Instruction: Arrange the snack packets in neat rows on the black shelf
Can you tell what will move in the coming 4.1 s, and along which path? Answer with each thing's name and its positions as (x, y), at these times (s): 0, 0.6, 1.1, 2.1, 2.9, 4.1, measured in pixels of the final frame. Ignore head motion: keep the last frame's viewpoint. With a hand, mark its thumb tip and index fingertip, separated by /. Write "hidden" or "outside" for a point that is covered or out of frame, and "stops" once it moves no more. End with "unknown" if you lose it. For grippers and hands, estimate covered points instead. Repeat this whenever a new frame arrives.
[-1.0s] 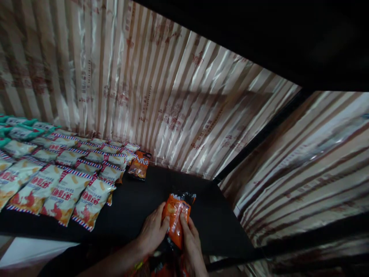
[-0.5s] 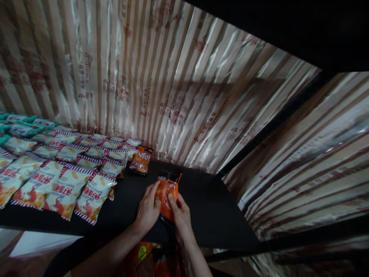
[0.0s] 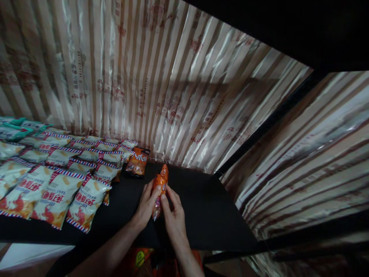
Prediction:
orange snack packet: (160, 189) (146, 187) (147, 189) (138, 169) (138, 166) (136, 165)
left hand: (158, 186)/(159, 178) (150, 184)/(151, 180) (148, 183)/(153, 181) (137, 183)/(136, 172) stops
right hand: (163, 196)/(164, 185) (156, 193)/(156, 183) (151, 198)/(148, 191) (138, 173)/(140, 173) (139, 172)/(147, 164) (137, 171)/(144, 163)

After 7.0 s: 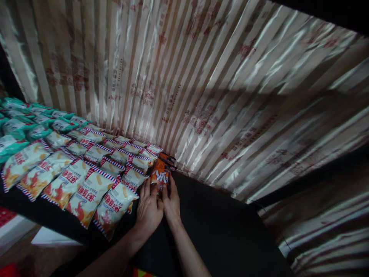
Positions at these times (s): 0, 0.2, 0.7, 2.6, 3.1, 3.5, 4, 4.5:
right hand: (164, 184)/(169, 176) (162, 185)/(167, 176) (160, 191)/(166, 180) unknown

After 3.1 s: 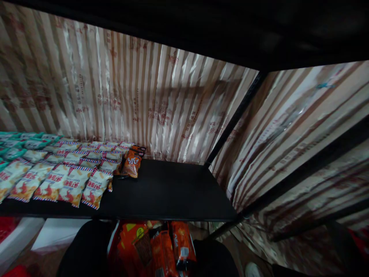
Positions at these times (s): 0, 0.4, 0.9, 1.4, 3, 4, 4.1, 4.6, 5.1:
orange snack packet: (183, 243) (183, 243) (178, 240) (172, 246) (146, 255) (140, 244) (139, 241) (143, 239) (150, 234)

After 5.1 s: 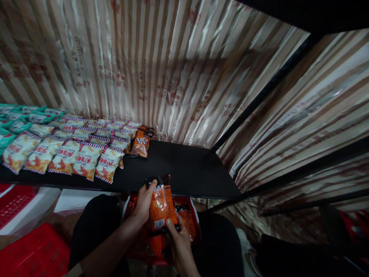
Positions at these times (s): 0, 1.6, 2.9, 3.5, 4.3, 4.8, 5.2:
orange snack packet: (162, 205) (167, 188) (146, 179) (149, 174) (149, 155) (146, 149) (143, 148)
right hand: (169, 217)/(172, 208) (169, 200)/(171, 194) (144, 204)/(143, 186) (160, 181)/(163, 174) (149, 163)/(150, 161) (145, 155)/(146, 155) (143, 156)/(145, 155)

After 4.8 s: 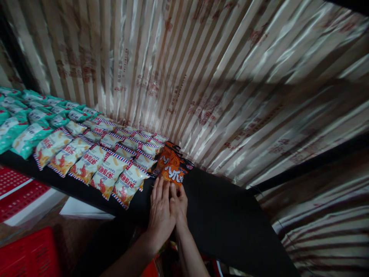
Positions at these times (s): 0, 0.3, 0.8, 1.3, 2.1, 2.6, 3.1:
orange snack packet: (173, 177) (168, 174) (167, 174) stops
left hand: (171, 199)/(169, 182) (170, 198)/(168, 182) (168, 199)/(166, 182) (167, 197)/(162, 181) (166, 194)/(162, 178) (167, 195)/(159, 179) (169, 197)/(159, 180)
right hand: (171, 185)/(171, 183) (167, 184)/(168, 182) (166, 184)/(168, 179) (166, 182)/(169, 174) (165, 179)/(173, 170) (165, 181)/(175, 172) (168, 185)/(179, 176)

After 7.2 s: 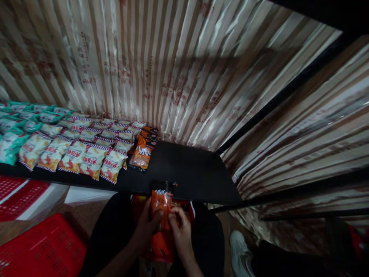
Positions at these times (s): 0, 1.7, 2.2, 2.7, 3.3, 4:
orange snack packet: (161, 206) (159, 207) (156, 211) (152, 205) (152, 200) (163, 191)
left hand: (160, 210)/(155, 197) (155, 195)/(156, 195) (156, 188)/(154, 191) (151, 185)/(149, 183) (149, 178)/(147, 180) (154, 199)/(151, 188)
right hand: (171, 213)/(169, 213) (165, 200)/(160, 199) (162, 202)/(157, 200) (156, 207)/(154, 198) (153, 211)/(155, 198) (161, 202)/(166, 190)

